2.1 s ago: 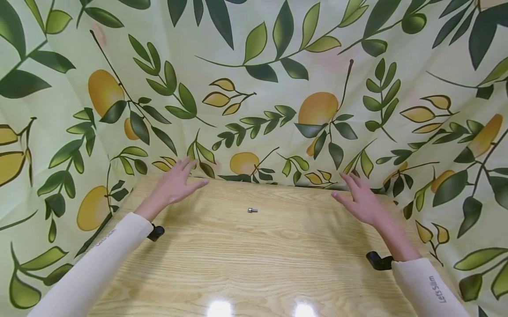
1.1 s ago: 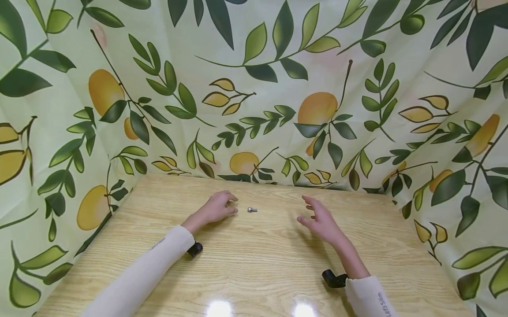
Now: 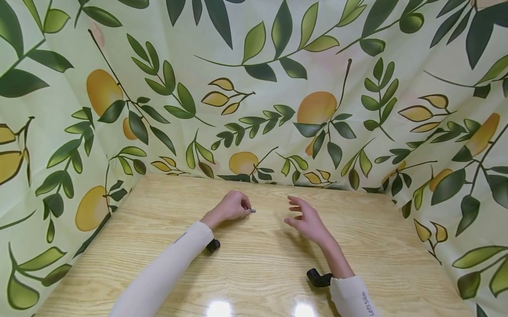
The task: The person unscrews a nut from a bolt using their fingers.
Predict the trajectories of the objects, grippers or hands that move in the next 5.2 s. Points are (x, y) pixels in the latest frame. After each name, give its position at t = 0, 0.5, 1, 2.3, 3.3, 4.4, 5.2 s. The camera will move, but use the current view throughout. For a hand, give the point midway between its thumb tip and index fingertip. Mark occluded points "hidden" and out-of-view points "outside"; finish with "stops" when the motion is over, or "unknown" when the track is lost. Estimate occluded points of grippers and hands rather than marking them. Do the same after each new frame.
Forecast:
small silver bolt: (252, 210) (258, 206) (266, 206) (263, 211) stops
small silver nut: (253, 208) (256, 206) (263, 206) (265, 211) stops
left hand: (252, 214) (256, 210) (264, 209) (269, 213) stops
right hand: (289, 209) (284, 207) (277, 206) (269, 212) stops

